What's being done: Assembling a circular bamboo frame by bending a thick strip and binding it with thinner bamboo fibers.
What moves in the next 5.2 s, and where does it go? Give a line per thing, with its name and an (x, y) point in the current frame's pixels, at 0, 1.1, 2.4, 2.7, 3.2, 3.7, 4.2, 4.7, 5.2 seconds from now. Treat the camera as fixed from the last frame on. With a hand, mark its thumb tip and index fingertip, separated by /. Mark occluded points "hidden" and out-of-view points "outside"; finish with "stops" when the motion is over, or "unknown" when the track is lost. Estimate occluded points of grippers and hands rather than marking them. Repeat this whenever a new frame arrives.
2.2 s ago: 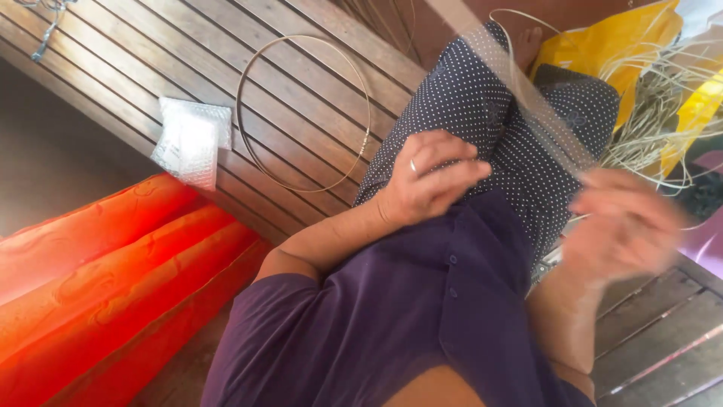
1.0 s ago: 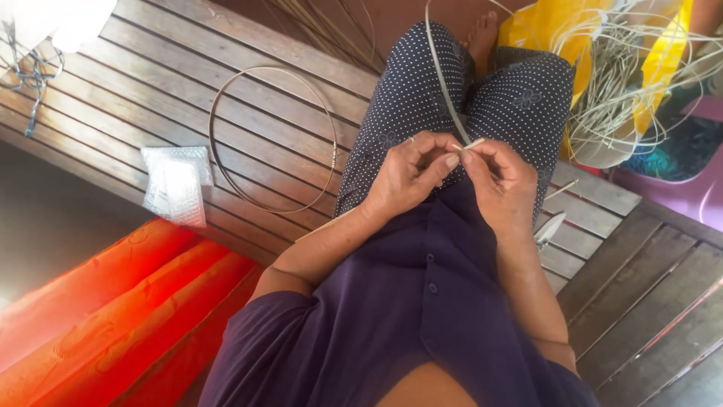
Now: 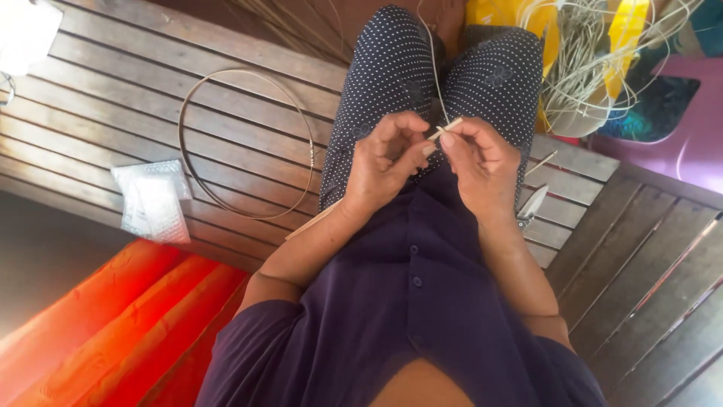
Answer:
flat straight bamboo stick: (342, 203) (342, 191) (449, 139) (443, 142) (447, 140) (444, 146) (445, 145) (457, 141) (459, 134)
left hand: (431, 146)/(427, 127) (432, 146)/(432, 124) (443, 141)/(443, 142) (440, 136)/(439, 149) (435, 139)/(439, 152) (433, 141)/(441, 149) (437, 139)/(446, 150) (442, 142)/(448, 153) (445, 136)/(449, 143)
right hand: (443, 135)/(444, 132) (446, 137)/(445, 132) (456, 136)/(453, 132) (451, 142)/(448, 130) (456, 138)/(451, 130) (459, 139)/(454, 133) (465, 137)/(456, 133) stops

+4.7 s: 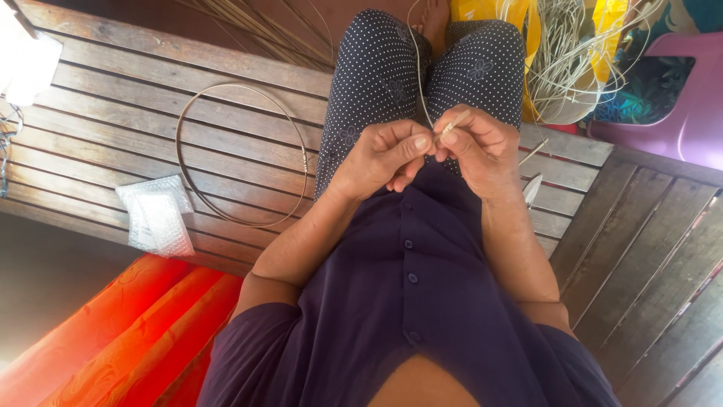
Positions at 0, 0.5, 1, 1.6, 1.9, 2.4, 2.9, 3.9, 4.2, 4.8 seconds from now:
flat straight bamboo stick: (438, 136) (440, 129) (432, 138) (437, 128) (417, 150) (367, 186) (373, 178) (428, 116) (403, 152) (334, 155)
long thin bamboo binding fiber: (418, 70) (416, 67) (417, 67) (415, 66) (418, 66) (427, 50) (425, 41) (421, 62) (417, 85) (346, 21)
left hand: (422, 138)/(431, 148) (425, 132)/(432, 139) (420, 136)/(424, 150) (417, 130)/(425, 150) (417, 128)/(424, 152) (435, 113)/(438, 109) (435, 106)/(447, 112) (423, 123)/(426, 99) (357, 130)/(362, 117) (264, 174)/(258, 170)
right hand: (444, 132)/(437, 131) (445, 129)/(439, 127) (437, 134)/(434, 138) (434, 131)/(429, 134) (434, 130)/(429, 134) (425, 125)/(422, 133) (427, 125)/(419, 132) (443, 108)/(442, 107) (448, 109)/(446, 112) (363, 84)/(362, 93)

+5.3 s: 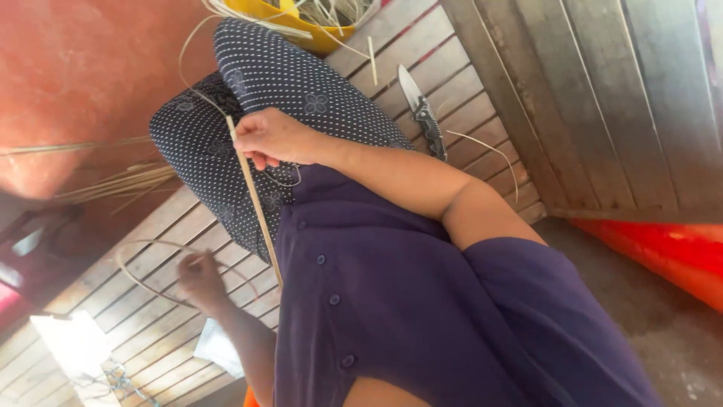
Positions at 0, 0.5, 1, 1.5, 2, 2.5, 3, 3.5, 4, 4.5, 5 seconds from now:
round bamboo hoop: (188, 277) (23, 244) (175, 167) (202, 157) (187, 178) (190, 181) (174, 193) (190, 186) (217, 172) (204, 177) (176, 196)
flat straight bamboo stick: (255, 201) (283, 210) (301, 113) (275, 118) (273, 139) (283, 143) (281, 153) (281, 149) (289, 141) (286, 149) (237, 167)
long thin bamboo binding fiber: (184, 74) (253, 79) (320, 133) (307, 134) (302, 143) (286, 125) (284, 130) (284, 127) (283, 112) (243, 92) (203, 96)
left hand: (205, 256)/(202, 256) (61, 346)/(62, 336) (194, 222)/(181, 210) (216, 209)/(202, 197) (188, 228)/(177, 214) (220, 235)/(220, 229) (225, 242)/(226, 245) (228, 238)/(226, 237) (256, 234)/(254, 232) (261, 236)/(260, 234) (189, 173)/(172, 171)
right hand: (232, 145)/(242, 153) (327, 127)/(323, 127) (373, 43)/(378, 38) (367, 47)/(371, 47) (358, 57)/(359, 55) (345, 66)/(345, 62) (328, 95)/(326, 82) (336, 77)/(329, 59) (330, 44)/(319, 33) (318, 58)/(307, 43) (257, 77)/(244, 66)

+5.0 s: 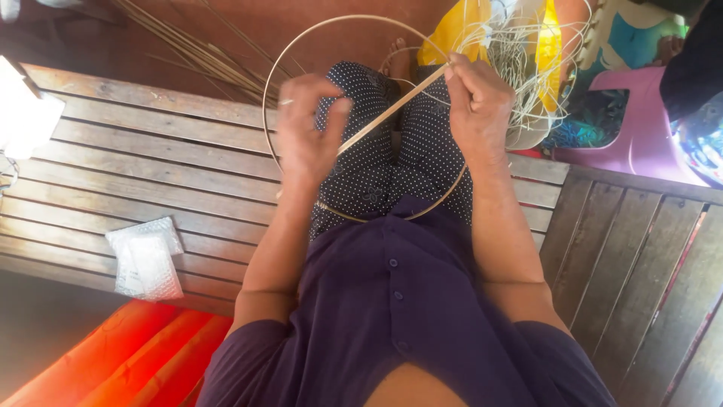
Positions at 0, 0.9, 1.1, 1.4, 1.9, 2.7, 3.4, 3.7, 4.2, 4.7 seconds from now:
round bamboo hoop: (368, 118) (347, 130) (343, 131) (329, 134) (330, 141) (335, 139) (336, 147) (337, 147) stops
flat straight bamboo stick: (371, 125) (321, 176) (332, 159) (350, 132) (381, 83) (310, 188) (295, 213) (301, 206) (310, 195) (317, 192)
left hand: (342, 104)/(336, 94) (409, 85)/(406, 88) (403, 86)/(401, 87) (395, 84)/(391, 86) (388, 84)/(391, 89) (384, 82)/(391, 94) (384, 103)/(390, 118) (390, 99)/(395, 109) (391, 104)/(401, 110) (414, 117)/(415, 118)
right hand: (450, 71)/(448, 56) (417, 82)/(413, 57) (412, 82)/(410, 61) (405, 79)/(397, 62) (395, 83)/(384, 73) (405, 87)/(384, 68) (407, 104)/(384, 91) (410, 97)/(389, 85) (419, 106)/(403, 100) (416, 86)/(417, 83)

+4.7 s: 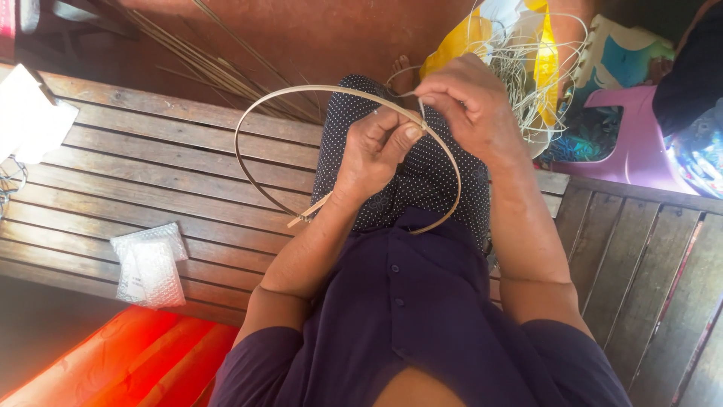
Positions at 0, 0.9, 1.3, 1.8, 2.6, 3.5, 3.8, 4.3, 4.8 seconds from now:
round bamboo hoop: (348, 161) (350, 153) (340, 161) (314, 150) (281, 149) (331, 177) (341, 190) (338, 171) (343, 161)
flat straight bamboo stick: (324, 200) (341, 182) (340, 187) (317, 192) (276, 200) (321, 211) (322, 193) (306, 206) (283, 228)
long thin bamboo binding fiber: (398, 74) (394, 56) (398, 79) (414, 72) (422, 55) (486, 140) (464, 104) (414, 93) (437, 86)
left hand: (419, 129)/(420, 130) (406, 116)/(411, 106) (404, 104)/(410, 108) (348, 79)/(348, 73) (324, 82)/(325, 75) (394, 140)/(401, 134) (406, 157)/(413, 154) (394, 128)/(405, 131) (396, 115)/(408, 122)
right hand: (421, 100)/(422, 97) (400, 117)/(401, 98) (401, 103)/(400, 101) (521, 64)/(502, 78) (515, 118)/(504, 112) (426, 127)/(417, 133) (424, 138)/(419, 144) (423, 133)/(427, 115) (408, 121)/(387, 125)

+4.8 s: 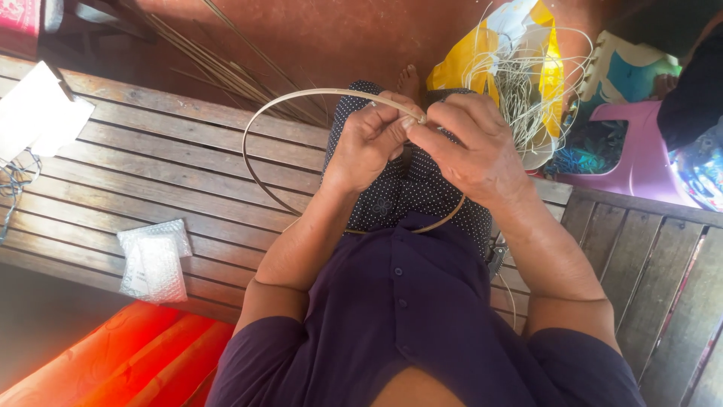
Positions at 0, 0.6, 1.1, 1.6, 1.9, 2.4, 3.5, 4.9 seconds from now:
round bamboo hoop: (356, 161) (362, 172) (357, 177) (340, 162) (340, 162) (344, 163) (338, 183) (289, 154)
flat straight bamboo stick: (294, 223) (337, 187) (332, 195) hidden hidden hidden (313, 213) hidden
long thin bamboo binding fiber: (452, 90) (474, 174) (478, 145) (509, 120) (531, 102) (511, 89) (403, 190) (464, 163)
left hand: (409, 117)/(421, 125) (427, 147)/(440, 154) (424, 150)/(434, 139) (366, 111)/(371, 102) (381, 106)/(384, 98) (394, 112)/(392, 109) (386, 138)/(378, 121) (305, 87)/(308, 75)
right hand: (422, 124)/(402, 126) (444, 133)/(431, 135) (431, 117)/(427, 127) unknown

